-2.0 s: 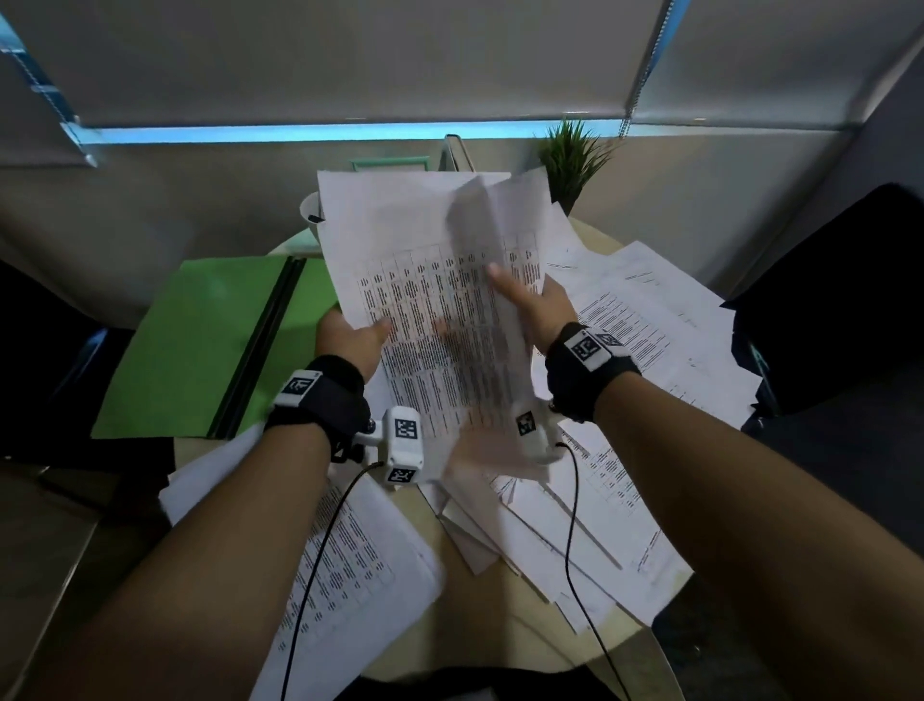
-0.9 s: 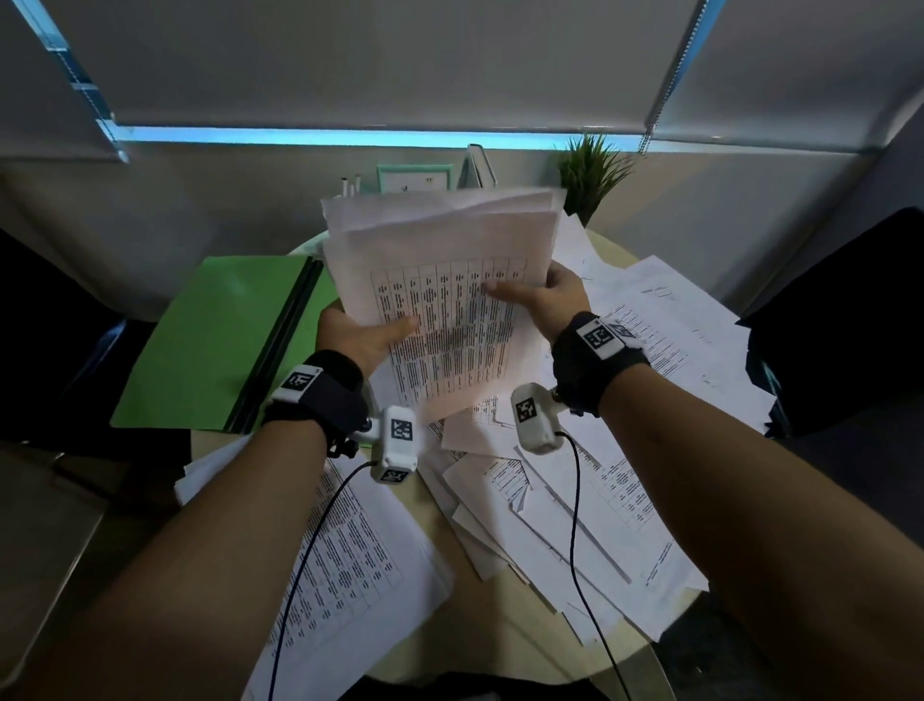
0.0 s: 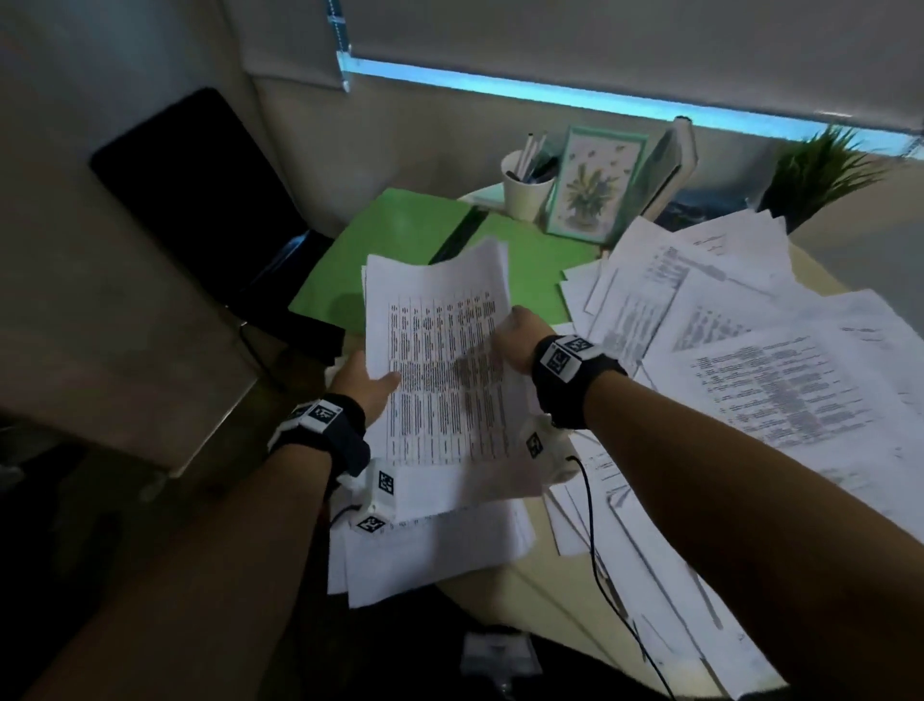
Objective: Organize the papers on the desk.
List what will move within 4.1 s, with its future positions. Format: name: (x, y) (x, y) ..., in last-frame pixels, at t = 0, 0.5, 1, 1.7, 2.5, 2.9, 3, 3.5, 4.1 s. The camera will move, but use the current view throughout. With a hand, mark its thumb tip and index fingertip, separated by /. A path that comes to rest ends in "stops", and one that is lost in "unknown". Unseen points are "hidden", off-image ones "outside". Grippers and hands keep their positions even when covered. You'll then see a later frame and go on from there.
bundle of printed papers: (445, 379) (419, 471) (424, 464) (416, 429) stops
left hand: (398, 368)/(381, 353) (349, 451)/(328, 477) (353, 395)/(340, 407) (576, 356)/(560, 353) (686, 471)/(669, 428) (686, 470)/(670, 431) (684, 469)/(670, 430) (741, 478)/(776, 413) (749, 476)/(724, 448)
right hand: (499, 332)/(501, 329) (467, 411)/(474, 404) (483, 393)/(505, 410) (659, 412)/(666, 422) (866, 569)/(878, 569) (886, 563)/(880, 558) (885, 538)/(887, 544) (902, 494)/(891, 503) outside

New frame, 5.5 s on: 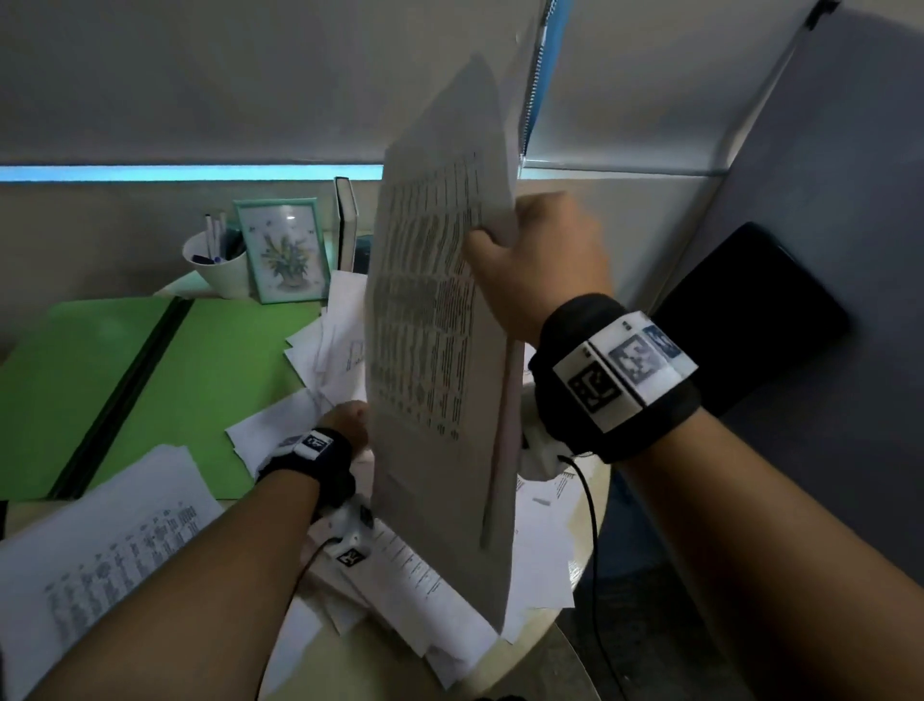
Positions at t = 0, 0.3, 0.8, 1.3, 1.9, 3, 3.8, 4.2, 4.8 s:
thick bundle of printed papers: (436, 325) (413, 384) (438, 484) (444, 514) (450, 534) (388, 473) (375, 325) (352, 313) (372, 329)
left hand: (364, 421)/(364, 429) (295, 413)/(301, 428) (345, 451)/(353, 462) (386, 443)/(326, 418) (346, 485)/(339, 483) (334, 447)/(292, 427) (309, 348)/(305, 334) (287, 351)/(289, 335) (315, 342)/(317, 332)
right hand: (480, 225)/(491, 255) (475, 324)/(480, 334) (501, 458)/(507, 460) (492, 461)/(506, 465) (502, 446)/(502, 452) (422, 422)/(438, 412) (410, 336)/(424, 311) (419, 306)/(420, 307) (430, 283)/(442, 278)

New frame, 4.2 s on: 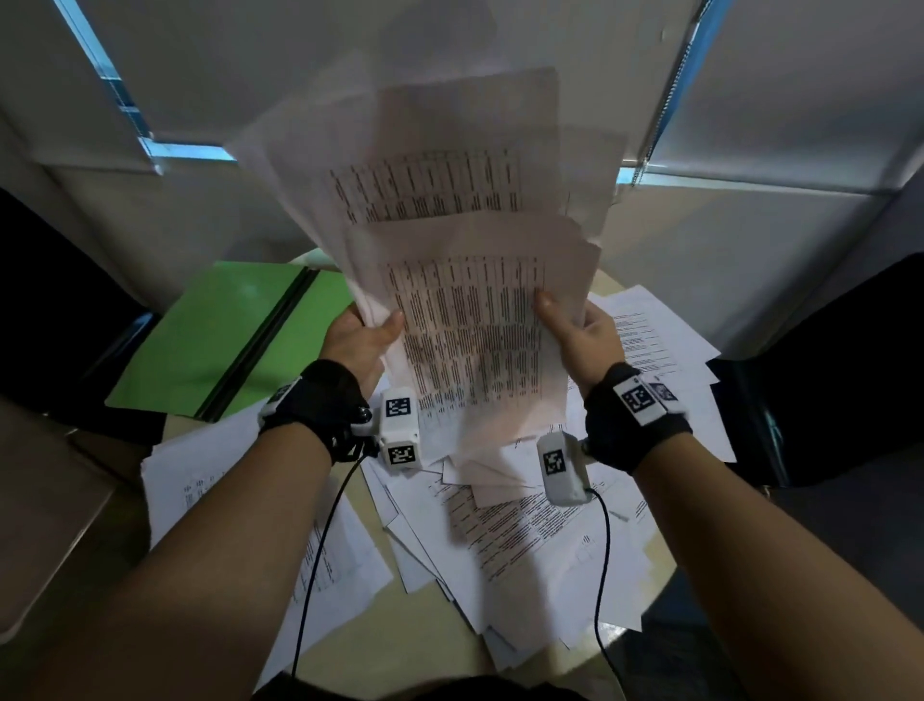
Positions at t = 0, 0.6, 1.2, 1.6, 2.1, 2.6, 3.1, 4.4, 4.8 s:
thick bundle of printed papers: (459, 296) (477, 311) (462, 436) (460, 478) (460, 510) (448, 488) (450, 405) (492, 270) (478, 270)
left hand: (403, 322)/(406, 307) (428, 316)/(429, 308) (405, 404)/(394, 404) (391, 442)/(356, 443) (390, 465)/(353, 458) (420, 445)/(393, 440) (418, 360)/(411, 344) (426, 271)/(426, 238) (428, 263)/(406, 242)
right hand: (533, 294)/(531, 296) (548, 273)/(557, 270) (561, 350)/(564, 363) (584, 354)/(577, 356) (575, 411)/(570, 418) (510, 390)/(500, 397) (489, 370)/(494, 371) (542, 280)/(601, 235) (527, 298)/(537, 274)

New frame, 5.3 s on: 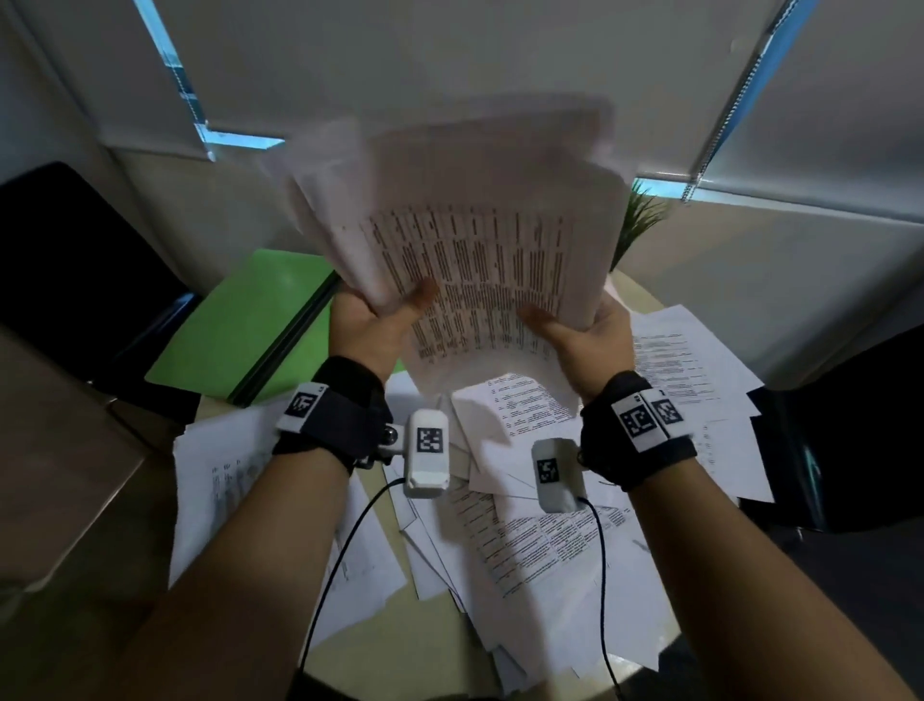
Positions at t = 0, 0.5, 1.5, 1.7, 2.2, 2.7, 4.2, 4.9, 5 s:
thick bundle of printed papers: (469, 260) (338, 420) (316, 531) (309, 526) (251, 504) stops
thin bundle of printed papers: (555, 379) (555, 379) (555, 379) (555, 379) (555, 379) (551, 385) (505, 490) (497, 458) (495, 459)
left hand: (430, 281)/(410, 270) (264, 391)/(224, 384) (211, 509)/(200, 491) (220, 478)/(186, 462) (411, 398)/(390, 378) (489, 375)/(478, 338) (472, 444)/(448, 421) (465, 426)/(437, 417) (461, 439)/(444, 423)
right hand: (525, 311)/(540, 286) (373, 389)/(385, 372) (333, 470)/(341, 469) (353, 444)/(378, 437) (517, 426)/(530, 411) (604, 448)/(636, 452) (570, 503)/(572, 508) (553, 464)/(570, 458) (552, 468)/(567, 457)

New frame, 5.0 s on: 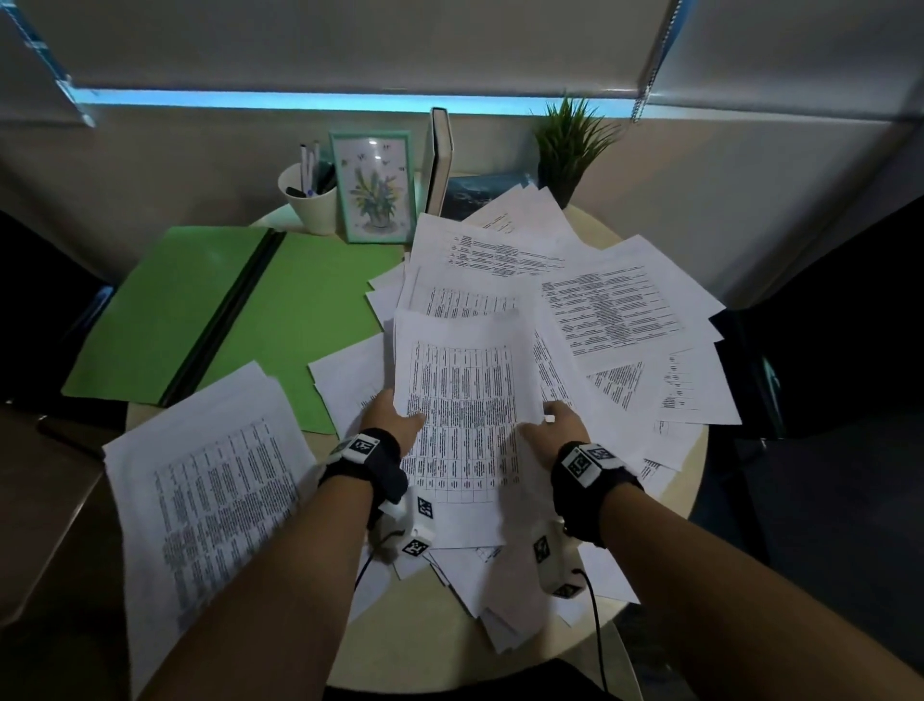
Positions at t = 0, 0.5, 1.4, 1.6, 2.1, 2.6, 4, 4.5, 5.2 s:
thin bundle of printed papers: (465, 422) (464, 422) (480, 394) (484, 372) (481, 377) (477, 387) (246, 514) (229, 524) (211, 494)
left hand: (424, 409)/(405, 394) (409, 392)/(399, 394) (416, 356)/(412, 381) (421, 331)/(411, 358) (432, 343)/(410, 326) (423, 366)/(413, 354) (166, 539)/(157, 528) (154, 552)/(153, 542) (327, 389)/(332, 374)
right hand: (521, 424)/(537, 411) (510, 422)/(519, 423) (534, 411)/(558, 429) (539, 391)/(560, 408) (546, 383)/(567, 395) (522, 400)/(532, 401) (319, 463)/(316, 460) (311, 460)/(304, 465) (370, 410)/(372, 390)

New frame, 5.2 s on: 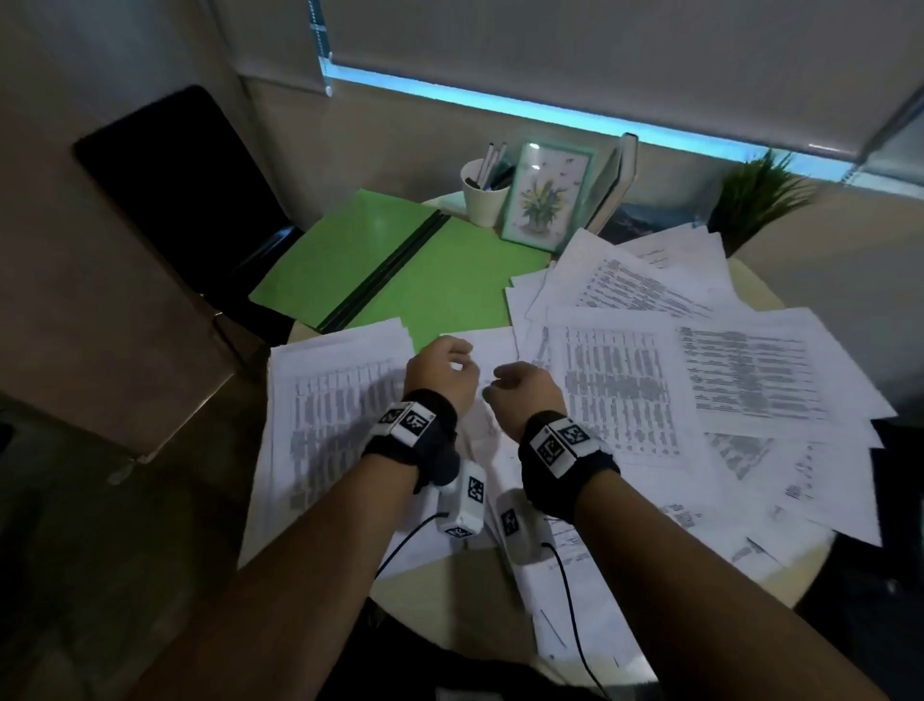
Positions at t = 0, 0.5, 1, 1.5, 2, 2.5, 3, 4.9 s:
few printed table sheets: (618, 393) (618, 393) (618, 393) (612, 392) (573, 386) (506, 400) (527, 426) (560, 394)
left hand: (461, 358)/(467, 347) (575, 401)/(547, 372) (555, 399)/(514, 363) (578, 439)/(544, 429) (542, 465)/(496, 430) (440, 453)/(430, 410) (471, 432)/(477, 413) (508, 380)/(513, 367)
right hand: (491, 388)/(494, 373) (677, 446)/(710, 435) (669, 452)/(705, 473) (663, 448)/(667, 451) (652, 438)/(651, 450) (619, 472)/(623, 490) (557, 457)/(574, 476) (777, 437)/(818, 439)

